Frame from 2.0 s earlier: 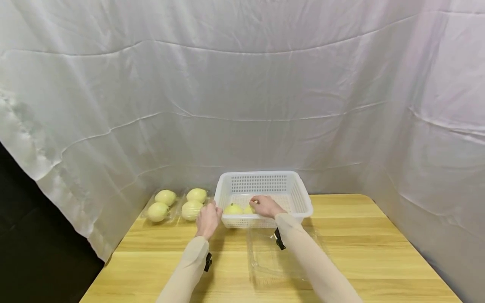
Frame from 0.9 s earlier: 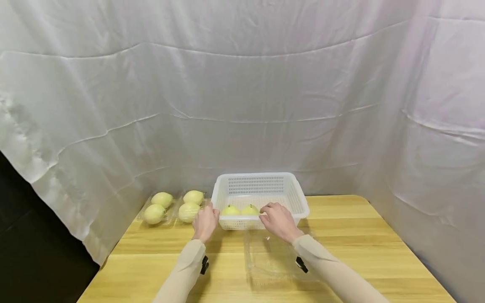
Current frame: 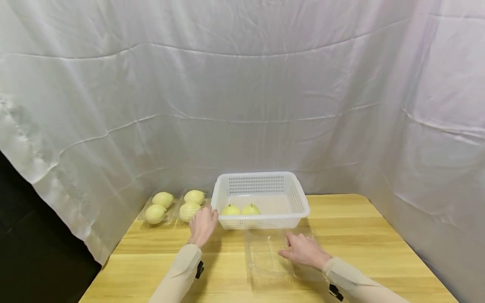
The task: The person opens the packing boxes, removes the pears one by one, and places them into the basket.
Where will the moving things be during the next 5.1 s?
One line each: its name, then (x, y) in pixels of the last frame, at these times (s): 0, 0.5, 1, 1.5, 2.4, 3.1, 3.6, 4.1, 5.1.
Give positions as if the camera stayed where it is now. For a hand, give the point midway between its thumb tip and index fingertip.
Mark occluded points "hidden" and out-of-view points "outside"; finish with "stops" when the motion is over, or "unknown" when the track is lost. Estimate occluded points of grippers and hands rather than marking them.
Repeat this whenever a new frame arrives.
empty clear plastic clamshell box: (285, 255) (287, 255) (305, 255) (329, 254) (346, 229) (340, 213) (337, 208) (335, 208) (341, 209)
right hand: (284, 250) (285, 240) (304, 250) (335, 253) (350, 228) (344, 213) (341, 207) (337, 207) (299, 214)

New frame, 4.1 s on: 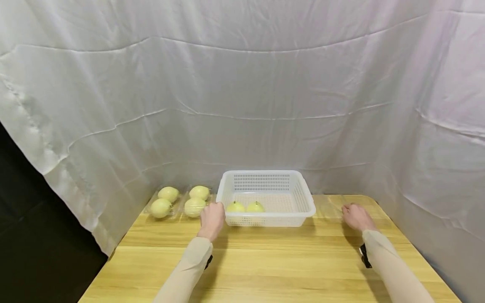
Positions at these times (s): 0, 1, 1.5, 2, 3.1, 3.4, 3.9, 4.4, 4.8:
clear plastic clamshell box with pears: (197, 203) (197, 203) (197, 203) (198, 202) (197, 212) (198, 213) (198, 225) (202, 240) (207, 248)
yellow pear: (195, 208) (195, 208) (195, 208) (197, 206) (197, 218) (197, 219) (198, 232) (201, 249) (204, 258)
yellow pear: (199, 194) (199, 194) (199, 194) (200, 194) (197, 203) (196, 204) (195, 215) (202, 228) (209, 235)
left hand: (221, 210) (214, 205) (199, 210) (195, 210) (192, 207) (190, 209) (191, 213) (192, 229) (199, 235)
right hand: (343, 207) (305, 214) stops

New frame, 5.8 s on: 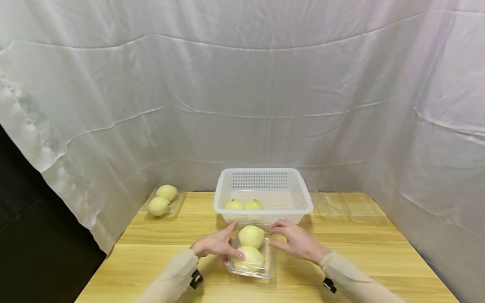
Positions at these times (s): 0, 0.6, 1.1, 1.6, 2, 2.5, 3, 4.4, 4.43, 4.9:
left hand: (240, 237) (249, 241) (245, 256) (246, 265) (246, 268) (246, 270) (245, 273) (244, 232) stops
right hand: (270, 239) (254, 256) (250, 261) stops

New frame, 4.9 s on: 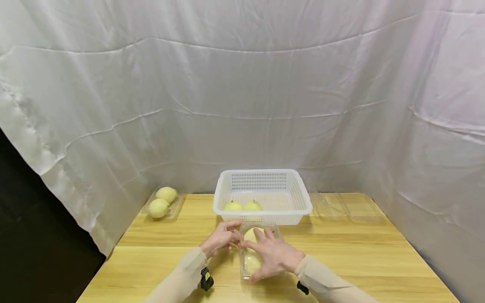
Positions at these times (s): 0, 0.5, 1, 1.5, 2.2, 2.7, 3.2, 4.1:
clear plastic clamshell box with pears: (258, 252) (257, 252) (258, 252) (257, 253) (256, 254) (262, 254) (271, 253) (276, 250)
right hand: (246, 261) (245, 260) (246, 259) (247, 259) (252, 250) (277, 225) (299, 221) (310, 238)

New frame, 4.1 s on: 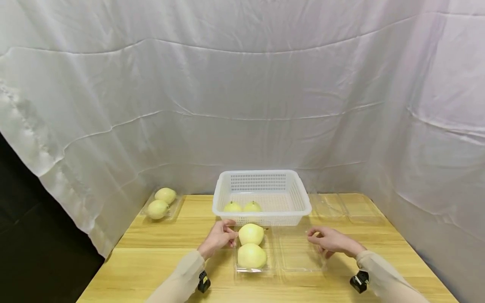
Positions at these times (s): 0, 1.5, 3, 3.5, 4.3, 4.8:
yellow pear: (252, 257) (258, 254) (253, 237) (230, 196) (228, 186) (233, 188)
left hand: (238, 229) (265, 256) (260, 236) (235, 184) (237, 186) (243, 192)
right hand: (309, 239) (293, 217) stops

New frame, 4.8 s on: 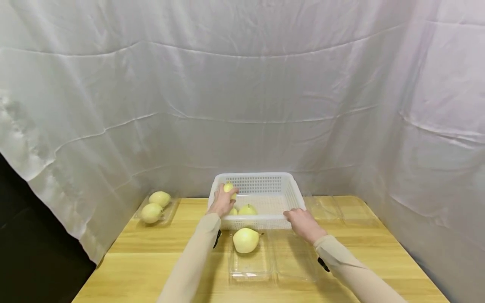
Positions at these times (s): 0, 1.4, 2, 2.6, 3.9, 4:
left hand: (239, 195) (240, 201) (234, 204) (233, 204) (214, 207) (214, 207)

